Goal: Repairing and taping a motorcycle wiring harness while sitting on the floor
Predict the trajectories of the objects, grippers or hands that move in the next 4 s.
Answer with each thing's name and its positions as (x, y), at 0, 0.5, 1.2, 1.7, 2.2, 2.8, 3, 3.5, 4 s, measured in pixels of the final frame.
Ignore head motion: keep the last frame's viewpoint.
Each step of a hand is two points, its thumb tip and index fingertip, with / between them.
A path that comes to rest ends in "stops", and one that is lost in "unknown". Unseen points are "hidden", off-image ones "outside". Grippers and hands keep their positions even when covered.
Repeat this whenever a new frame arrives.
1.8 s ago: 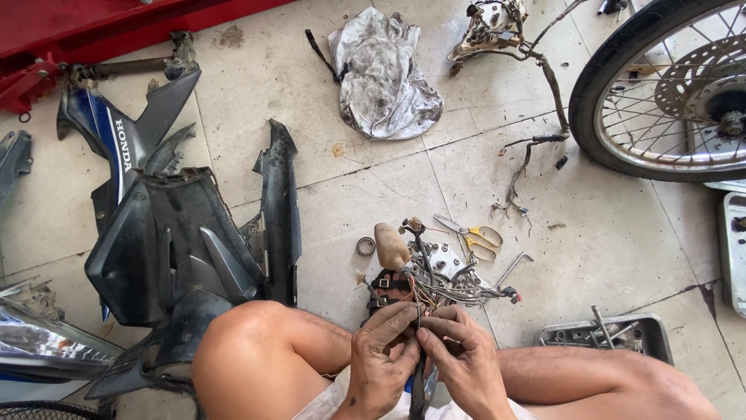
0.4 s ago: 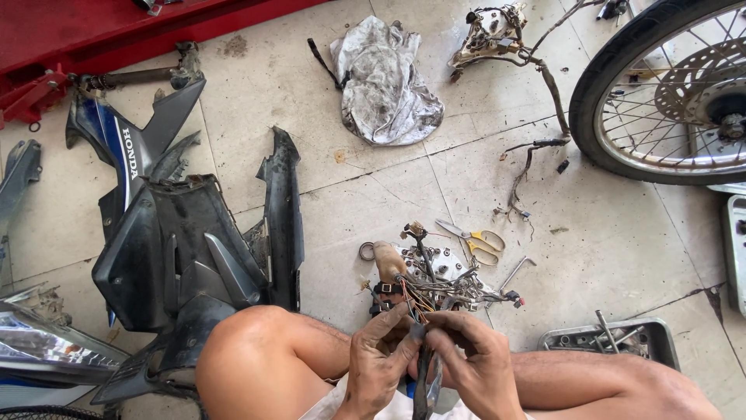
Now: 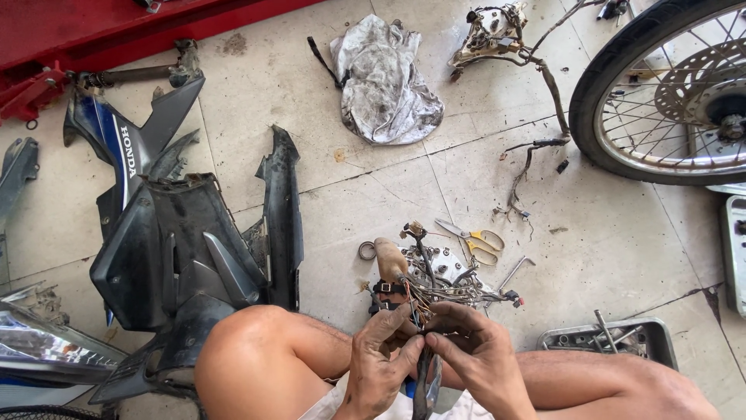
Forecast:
left hand: (419, 344)/(420, 309) (426, 348)/(426, 310) (421, 351)/(429, 309) (424, 348)/(420, 307) (426, 352)/(422, 313) (429, 356)/(428, 311) (420, 344)/(425, 310) (426, 351)/(423, 314) (426, 350)/(425, 316)
right hand: (432, 340)/(432, 310) (425, 338)/(428, 309) (435, 343)/(437, 300) (418, 370)/(434, 310) (429, 338)/(438, 318) (432, 344)/(426, 342) (441, 341)/(428, 334) (428, 357)/(434, 330) (435, 343)/(441, 321)

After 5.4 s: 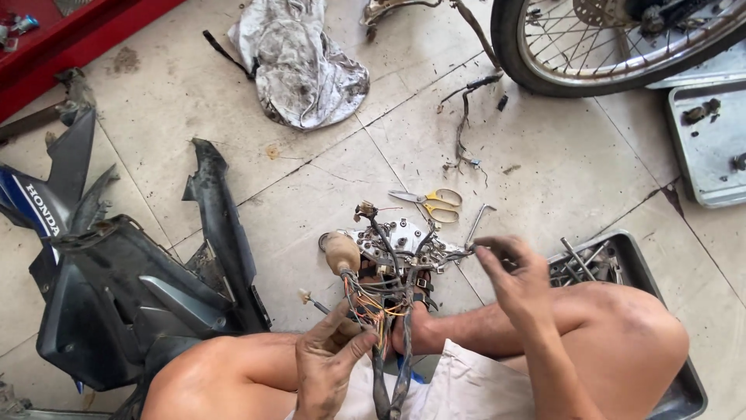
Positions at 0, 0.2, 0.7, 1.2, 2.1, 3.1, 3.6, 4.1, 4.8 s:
wiring harness with colored wires and tan connector boot: (375, 313) (373, 313) (372, 311) (370, 310) (374, 320) (369, 326) stops
left hand: (371, 342)/(352, 302) (364, 335)/(349, 293) (364, 333)/(354, 297) (353, 319)/(347, 293) (372, 325)/(366, 304) (361, 334)/(354, 310) (357, 333)/(354, 310) (359, 343)/(354, 310) (364, 343)/(363, 306)
right hand: (477, 254)/(476, 245) (446, 262)/(445, 254) (386, 307)/(373, 294) (378, 319)/(369, 309) (379, 332)/(379, 316) (381, 356)/(379, 328) (395, 340)/(388, 322) (387, 354)/(378, 323) (388, 345)/(369, 331)

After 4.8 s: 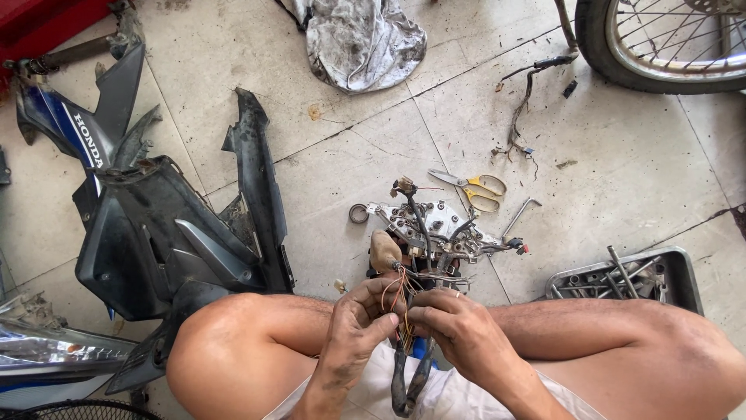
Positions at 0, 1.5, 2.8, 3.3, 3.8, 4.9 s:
wiring harness with colored wires and tan connector boot: (403, 310) (402, 315) (423, 311) stops
left hand: (396, 323)/(399, 285) (399, 304)/(384, 279) (422, 344)/(420, 341) (417, 333)/(421, 335) (415, 339)/(417, 339) (419, 329)/(425, 332)
right hand: (421, 329)/(404, 312) (412, 352)/(408, 337) (437, 327)/(437, 317) (432, 336)/(428, 319) (428, 339)/(431, 331) (427, 339)/(428, 337)

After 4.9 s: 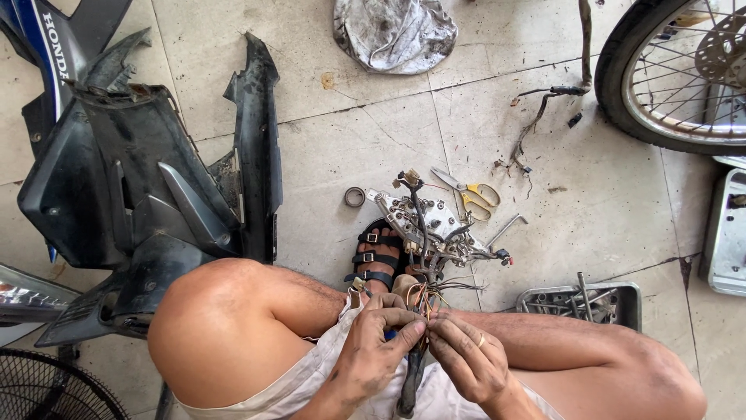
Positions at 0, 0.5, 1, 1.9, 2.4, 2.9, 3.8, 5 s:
wiring harness with colored wires and tan connector boot: (422, 308) (426, 303) (430, 302) (430, 302) (431, 302) stops
left hand: (422, 327)/(424, 330) (427, 328)/(429, 323) (434, 329)/(437, 321) (429, 329)/(434, 322) (433, 330)/(438, 322) stops
right hand: (429, 338)/(432, 336) (431, 326)/(444, 331) (439, 334)/(454, 325) (441, 329)/(441, 319) (465, 325)/(455, 332) (453, 333)/(448, 322) (451, 333)/(453, 324) (448, 341)/(459, 319)

